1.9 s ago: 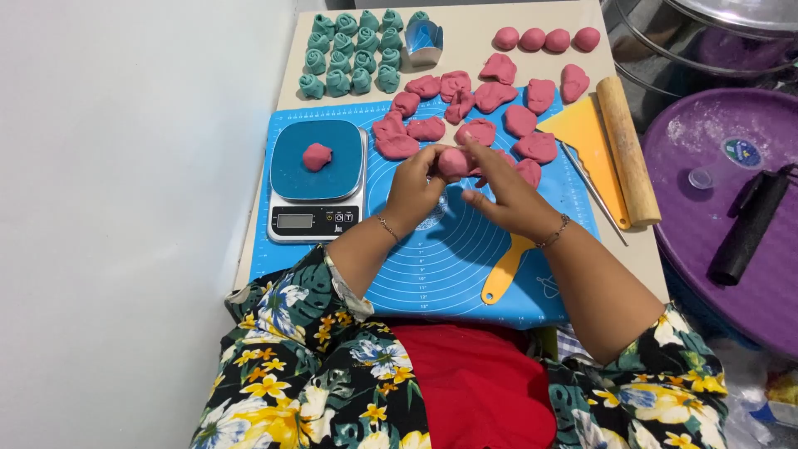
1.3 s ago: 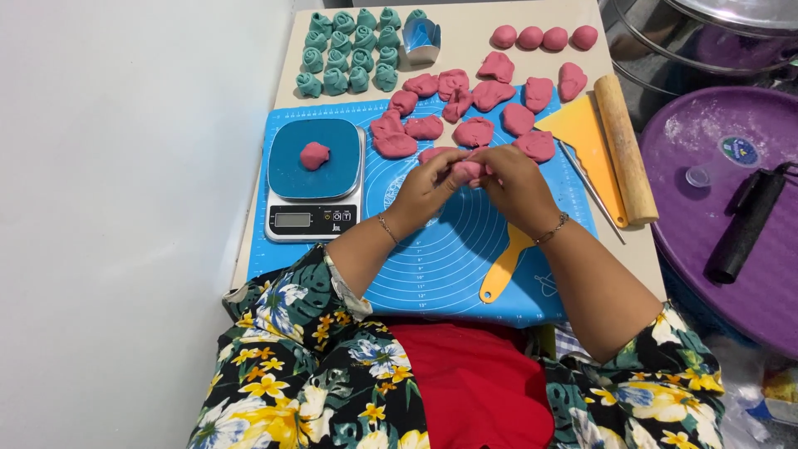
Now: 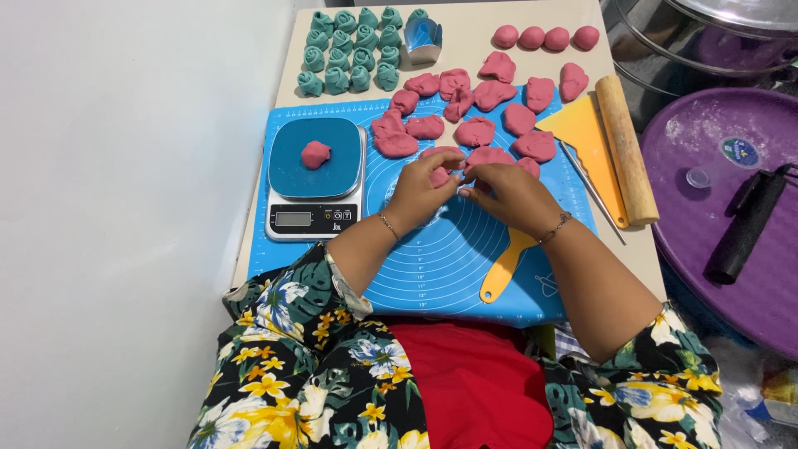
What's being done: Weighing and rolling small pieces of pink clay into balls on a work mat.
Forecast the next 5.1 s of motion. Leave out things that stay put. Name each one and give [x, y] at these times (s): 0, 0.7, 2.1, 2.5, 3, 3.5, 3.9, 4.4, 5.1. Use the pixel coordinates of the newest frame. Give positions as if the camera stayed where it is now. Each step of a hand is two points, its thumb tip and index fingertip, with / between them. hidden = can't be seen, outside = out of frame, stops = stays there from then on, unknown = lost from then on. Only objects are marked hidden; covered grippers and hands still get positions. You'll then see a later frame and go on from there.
pink clay ball: [439, 177] hidden [464, 173] [465, 181] [473, 186] [469, 187] [479, 185] [466, 176] [471, 178]
left hand: [458, 178]/[465, 157] [461, 161]/[444, 198] [455, 166]/[455, 157] [461, 187]/[462, 169] [477, 200]/[466, 196] [468, 198]/[457, 199] [480, 207]/[470, 197] [470, 182]/[454, 199] [471, 179]/[471, 173]
right hand: [464, 193]/[464, 184] [470, 196]/[464, 189] [477, 173]/[466, 165] [465, 182]/[458, 164] [476, 182]/[468, 168] [470, 174]/[458, 168] [484, 169]/[474, 171] [478, 168]/[462, 148] [477, 162]/[483, 177]

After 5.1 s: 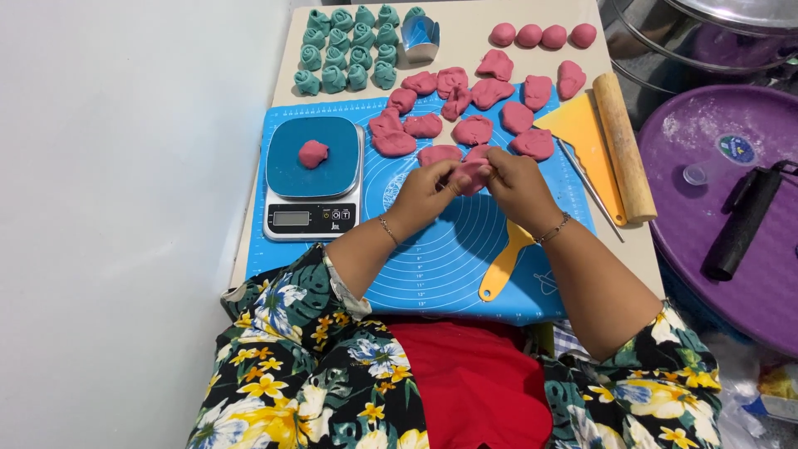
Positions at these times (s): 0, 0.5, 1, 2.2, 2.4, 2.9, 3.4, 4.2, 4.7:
pink clay ball: [470, 176] [463, 180] [464, 180] [461, 189] [469, 178] [464, 176] [452, 177] [452, 195] hidden
left hand: [470, 177]/[470, 171] [462, 161]/[452, 192] [473, 187]/[467, 173] [454, 174]/[459, 170] [458, 176]/[462, 167] [456, 161]/[462, 154] [451, 163]/[451, 154] [416, 176]/[397, 151] [417, 176]/[398, 152]
right hand: [476, 160]/[482, 176] [471, 165]/[460, 160] [476, 162]/[467, 166] [471, 181]/[464, 168] [483, 165]/[479, 153] [465, 176]/[462, 160] [455, 185]/[450, 154] [459, 196]/[438, 181] [472, 223]/[433, 205]

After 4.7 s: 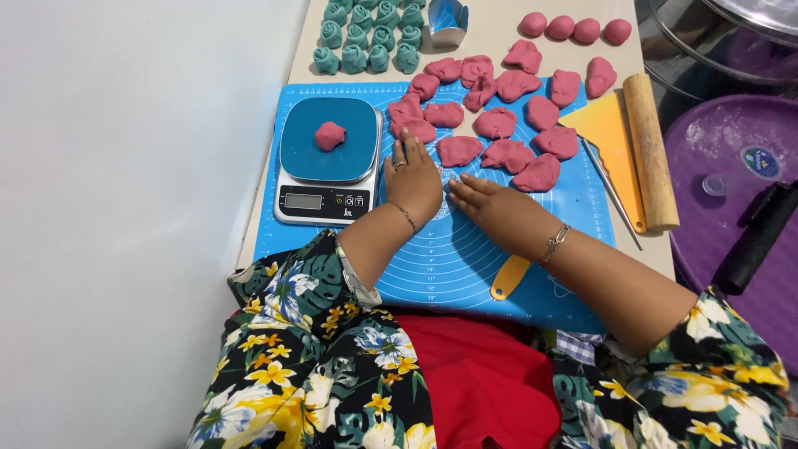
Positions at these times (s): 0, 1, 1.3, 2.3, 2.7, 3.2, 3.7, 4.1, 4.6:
right hand: [488, 219]/[449, 198] [464, 203]/[444, 190] [479, 216]/[461, 213] [476, 212]/[458, 203] [485, 216]/[448, 211] [494, 181]/[477, 166] [456, 214]/[451, 204] [465, 223]/[448, 209] [466, 222]/[447, 213]

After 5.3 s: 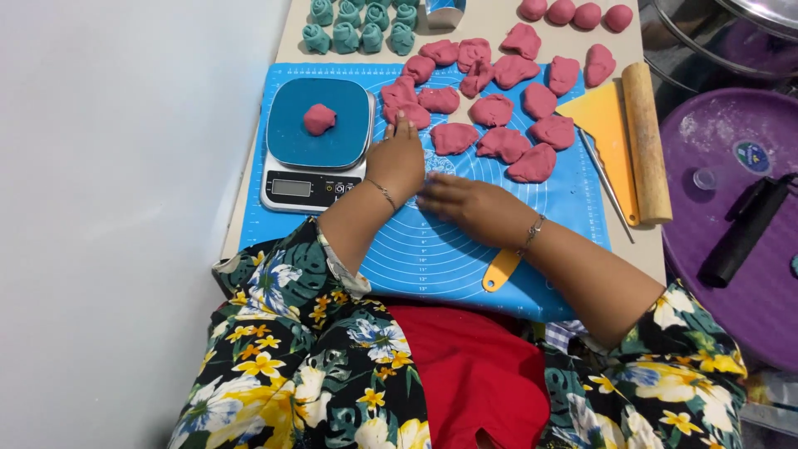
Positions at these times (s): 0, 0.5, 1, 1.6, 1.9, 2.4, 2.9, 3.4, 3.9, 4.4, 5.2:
right hand: [441, 210]/[420, 205] [451, 212]/[428, 208] [461, 215]/[435, 211] [495, 165]/[475, 146] [470, 218]/[447, 211] [481, 180]/[463, 160] [465, 207]/[446, 206] [485, 177]/[462, 160] [464, 232]/[448, 236] [482, 184]/[462, 170] [467, 195]/[448, 179]

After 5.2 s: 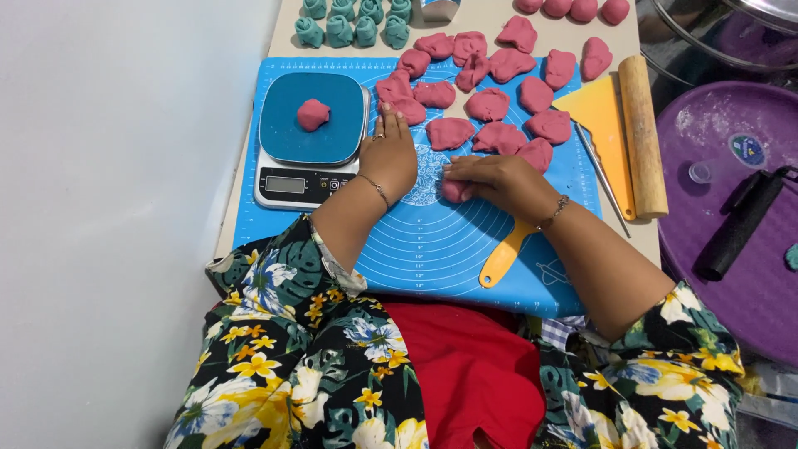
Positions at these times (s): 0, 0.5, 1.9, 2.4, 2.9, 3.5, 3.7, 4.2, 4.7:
right hand: [463, 190]/[444, 174] [452, 205]/[439, 200] [508, 141]/[490, 127] [471, 192]/[457, 177] [456, 192]/[442, 177] [458, 223]/[435, 212] [463, 192]/[446, 174] [454, 194]/[436, 173] [451, 198]/[433, 174]

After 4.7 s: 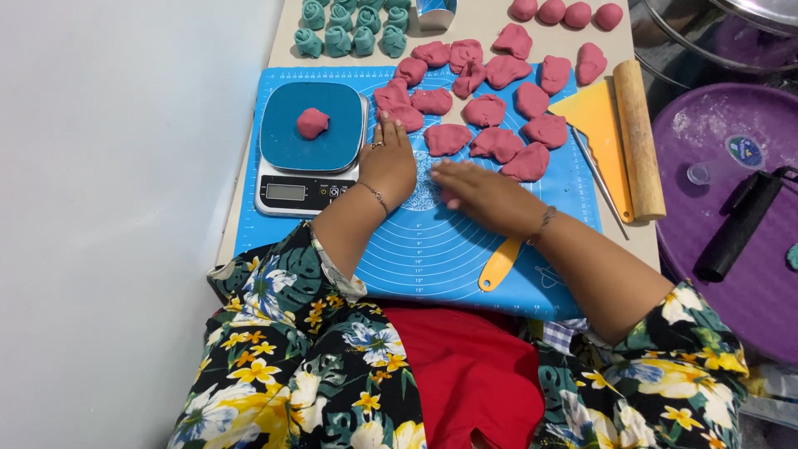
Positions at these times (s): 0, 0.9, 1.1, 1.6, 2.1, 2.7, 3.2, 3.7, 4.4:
pink clay ball: [449, 196] [456, 211] [459, 201] [464, 208] [466, 202] [458, 208] [470, 218] [505, 123] [542, 6]
right hand: [449, 203]/[431, 179] [454, 218]/[430, 193] [474, 186]/[456, 160] [466, 218]/[451, 210] [463, 208]/[447, 197] [452, 213]/[436, 197] [474, 227]/[454, 216] [500, 137]/[495, 105] [533, 3]/[533, 12]

